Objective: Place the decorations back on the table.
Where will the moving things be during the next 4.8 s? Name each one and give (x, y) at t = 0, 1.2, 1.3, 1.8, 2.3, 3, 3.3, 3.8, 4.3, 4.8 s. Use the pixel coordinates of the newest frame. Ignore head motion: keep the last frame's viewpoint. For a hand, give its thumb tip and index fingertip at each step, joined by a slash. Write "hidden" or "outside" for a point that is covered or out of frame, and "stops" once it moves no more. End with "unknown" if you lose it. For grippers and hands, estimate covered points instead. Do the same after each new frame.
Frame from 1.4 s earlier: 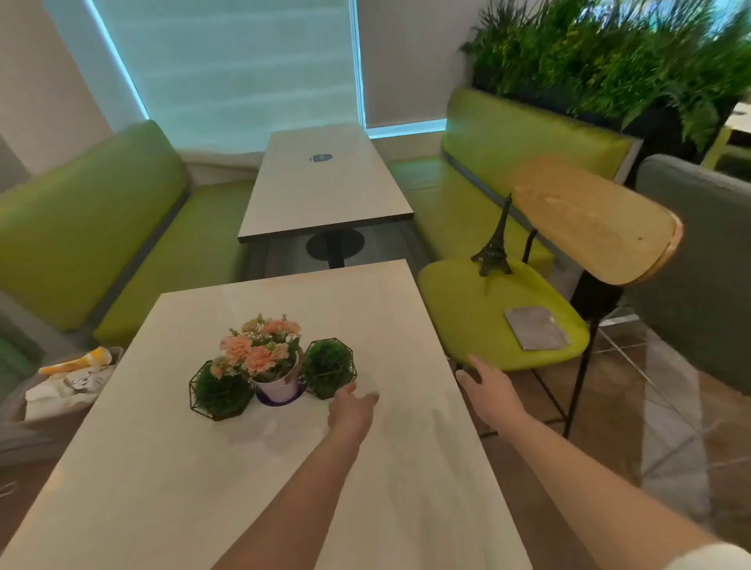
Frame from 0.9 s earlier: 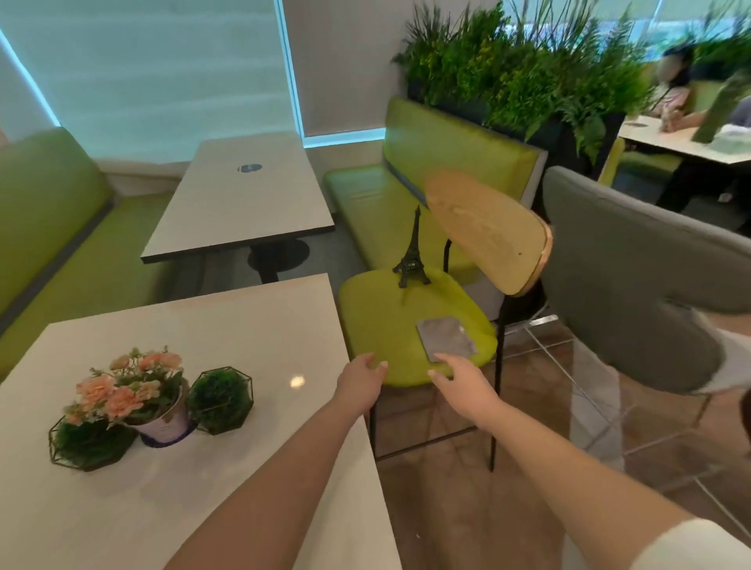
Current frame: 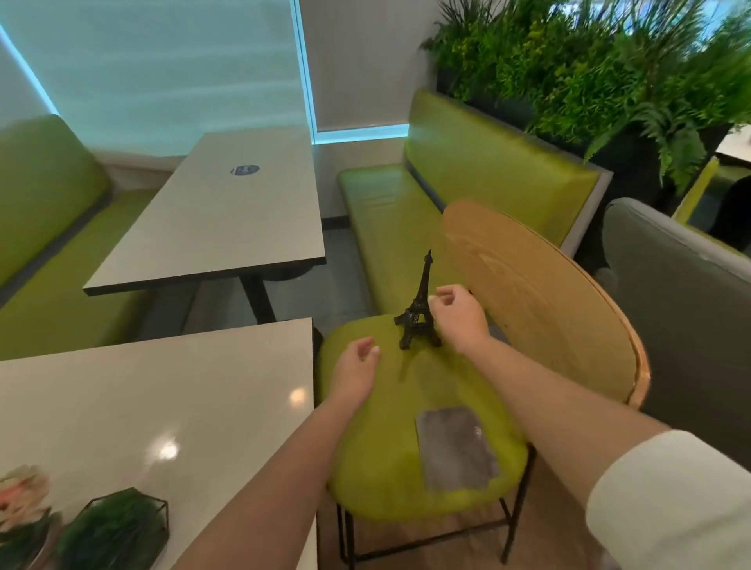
black Eiffel Tower model: (419, 313) (380, 331) (365, 346) (274, 444) (78, 454) (33, 384) (47, 379) (114, 403) (141, 432) (144, 433)
left hand: (375, 346)/(371, 337) (378, 326)/(363, 313) (375, 340)/(356, 320) (255, 455)/(248, 430) outside outside outside (21, 407)/(38, 386) (52, 443)/(65, 423) (56, 445)/(73, 425)
right hand: (434, 293)/(438, 290) (373, 258)/(369, 251) (356, 265)/(352, 257) (242, 340)/(234, 349) outside/(6, 479) outside outside (44, 423)/(56, 398) (78, 459)/(91, 431) (86, 459)/(96, 430)

